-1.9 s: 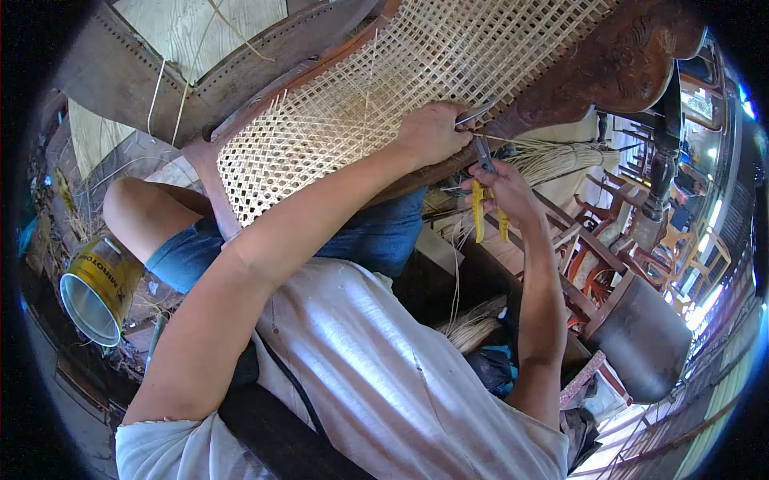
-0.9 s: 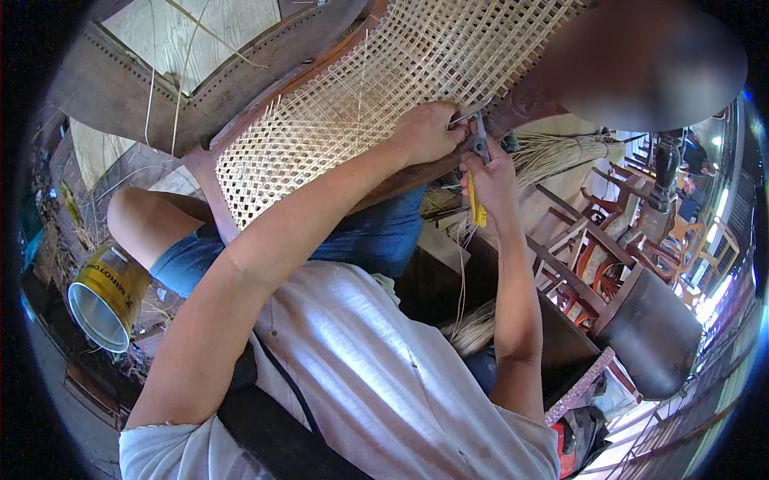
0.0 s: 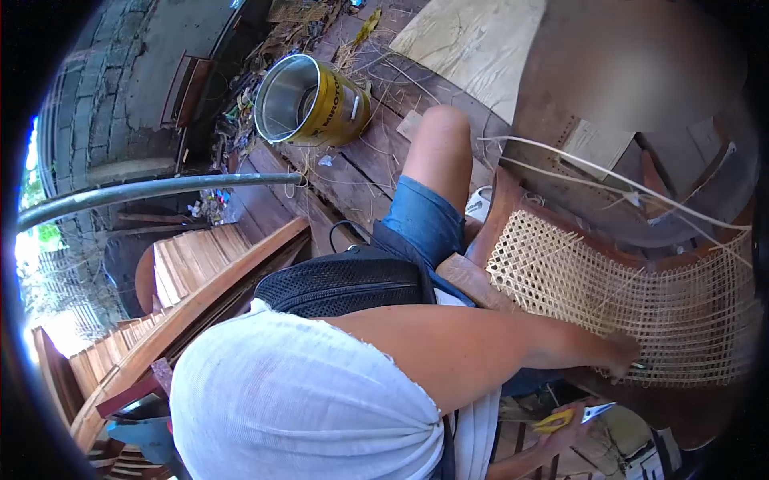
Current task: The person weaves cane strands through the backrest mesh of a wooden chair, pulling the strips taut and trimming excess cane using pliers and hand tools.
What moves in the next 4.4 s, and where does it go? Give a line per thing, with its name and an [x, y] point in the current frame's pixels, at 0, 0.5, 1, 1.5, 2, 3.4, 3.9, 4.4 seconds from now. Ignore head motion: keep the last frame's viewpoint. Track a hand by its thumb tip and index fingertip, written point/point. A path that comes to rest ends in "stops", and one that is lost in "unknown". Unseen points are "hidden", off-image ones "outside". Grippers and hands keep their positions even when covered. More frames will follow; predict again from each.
small steel knife: [637, 365] [516, 231] [477, 260] [442, 284] [412, 304] [367, 219] [193, 137] [318, 177]
long cane strand: hidden [339, 185] [339, 185] [358, 94] [361, 204] [424, 266] [462, 256] [453, 198]
left hand: [614, 384]/[618, 363] [504, 255]/[502, 290] [437, 208]/[435, 200] [434, 210]/[434, 207] [395, 316]/[415, 311] [361, 270]/[381, 236] [224, 172]/[213, 113] [330, 223]/[333, 207]
right hand: [586, 407]/[585, 406] [474, 388]/[480, 386] [485, 368]/[488, 376] [492, 358]/[500, 355] [487, 245]/[447, 236] [379, 268]/[385, 266] [440, 283]/[445, 266] [385, 292]/[392, 259]

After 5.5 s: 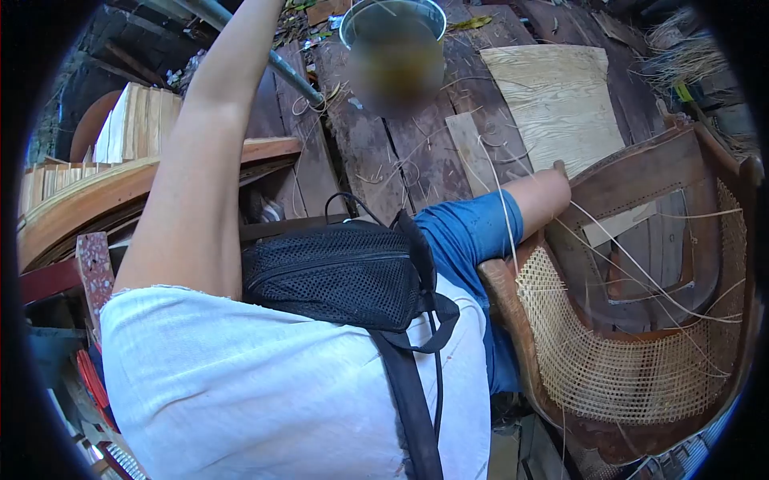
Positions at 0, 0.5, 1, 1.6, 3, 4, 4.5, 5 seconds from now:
small steel knife: hidden hidden hidden hidden [615, 328] [550, 376] [551, 381] [549, 365]
long cane strand: hidden [490, 283] [722, 302] [478, 478] outside [506, 433] [528, 418] [528, 426]

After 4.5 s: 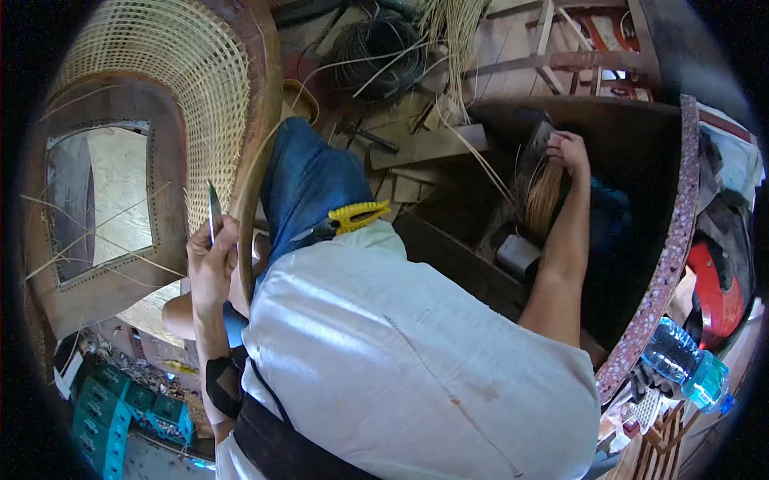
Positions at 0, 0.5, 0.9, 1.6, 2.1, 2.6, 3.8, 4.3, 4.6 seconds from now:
wooden chair with woven cane backrest: [192, 90] [192, 90] [192, 90] [192, 90] [192, 90] [192, 90] [159, 145] [125, 181] [91, 280]
small steel knife: [214, 212] [215, 213] [214, 215] [214, 205] [257, 213] [241, 226] [209, 275] [113, 274] [74, 271]
long cane strand: [282, 120] [299, 82] [274, 105] [256, 75] [300, 85] [278, 81] [202, 109] [172, 60] [162, 42]
left hand: [231, 227]/[236, 231] [227, 218]/[231, 223] [229, 219]/[234, 221] [230, 208]/[233, 214] [268, 215]/[266, 220] [252, 241]/[250, 243] [209, 275]/[204, 274] [108, 253]/[100, 252] [72, 263]/[68, 257]
right hand: [554, 133]/[550, 132] [490, 127]/[487, 127] [325, 237]/[330, 213] [323, 219]/[321, 214] [303, 174]/[301, 171] [271, 138]/[276, 128] [263, 70]/[257, 79] [147, 94]/[150, 100] [311, 240]/[312, 233]

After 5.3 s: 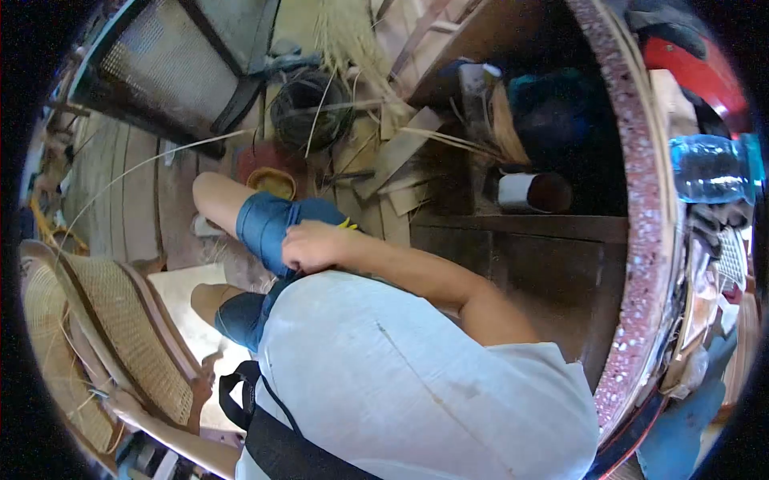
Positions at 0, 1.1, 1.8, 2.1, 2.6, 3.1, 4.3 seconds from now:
wooden chair with woven cane backrest: [114, 336] [127, 346] [126, 233] [91, 233] [145, 233] stops
small steel knife: [96, 391] hidden [174, 347] [204, 325] [208, 337] [205, 333] [209, 316]
long cane strand: [120, 178] [196, 177] [203, 170] [168, 177] [174, 249] [181, 265] [193, 272]
white wax lump: hidden hidden hidden [399, 66] [220, 326] [217, 310] [220, 299]
left hand: [110, 391]/[107, 391] [122, 404]/[119, 404] [178, 341]/[162, 344] [203, 323]/[199, 323] [217, 336]/[223, 337] [220, 327]/[232, 330] [222, 316]/[221, 308]
right hand: [300, 266]/[299, 263] [498, 75]/[503, 74] [472, 89]/[481, 89] [393, 60]/[392, 67] [221, 338]/[213, 334] [211, 313]/[209, 308] [224, 310]/[208, 289]

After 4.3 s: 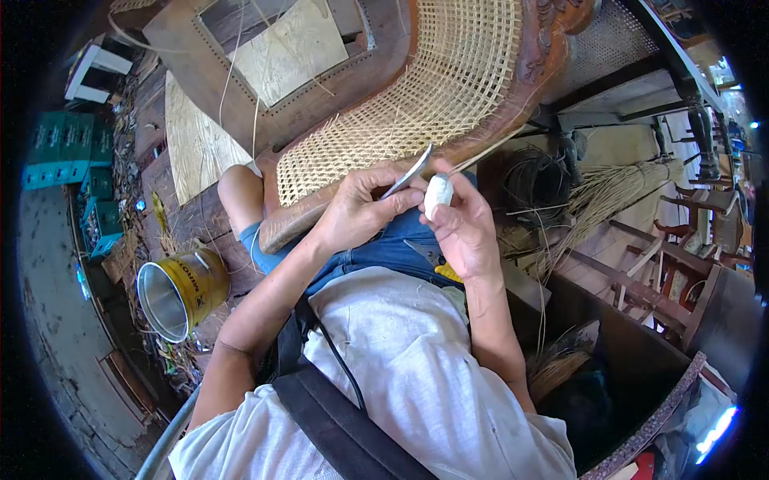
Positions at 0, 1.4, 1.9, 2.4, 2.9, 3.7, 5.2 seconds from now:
small steel knife: [408, 174] [166, 213] [437, 139] [153, 188] [204, 175] [298, 159] [231, 172]
long cane strand: [475, 160] [481, 133] [508, 132] [445, 60] [549, 145] [523, 202] [253, 120]
white wax lump: [439, 194] [626, 103] [590, 101] [646, 66] [663, 130] [624, 214] hidden
left hand: [420, 199]/[424, 194] [165, 218]/[158, 213] [430, 170]/[415, 169] [174, 190]/[169, 204] [138, 208]/[137, 200] [319, 198]/[321, 196] [239, 202]/[250, 198]
right hand: [437, 209]/[437, 168] [618, 95]/[621, 105] [573, 90]/[583, 101] [653, 57]/[647, 64] [663, 120]/[663, 127] [622, 204]/[624, 209] [588, 303]/[588, 306]

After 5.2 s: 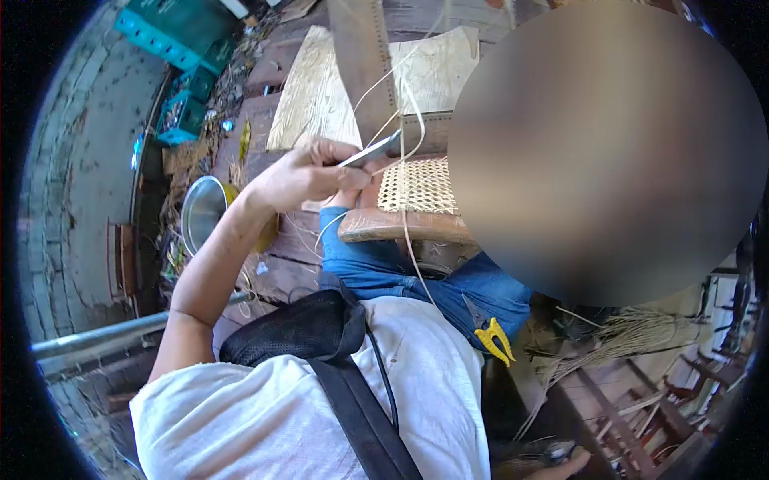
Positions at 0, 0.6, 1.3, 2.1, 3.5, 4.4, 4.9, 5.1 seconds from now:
small steel knife: [373, 150] [364, 171] [274, 145] [254, 142] [262, 157] [498, 197] [543, 188] [538, 179]
long cane strand: [415, 120] [400, 109] [346, 110] [387, 258] [370, 176] [528, 218] [550, 213] [525, 213]
left hand: [367, 178]/[375, 180] [351, 199]/[363, 194] [277, 166]/[281, 171] [262, 155]/[266, 175] [265, 164]/[265, 168] [493, 224]/[499, 223] [541, 210]/[543, 213] [539, 204]/[538, 208]
right hand: [574, 422]/[572, 425] [425, 187]/[411, 179] [465, 37]/[460, 40] [454, 53]/[444, 47] [554, 225]/[557, 230] [584, 205]/[581, 209] [592, 216]/[587, 214] [533, 284]/[534, 272]

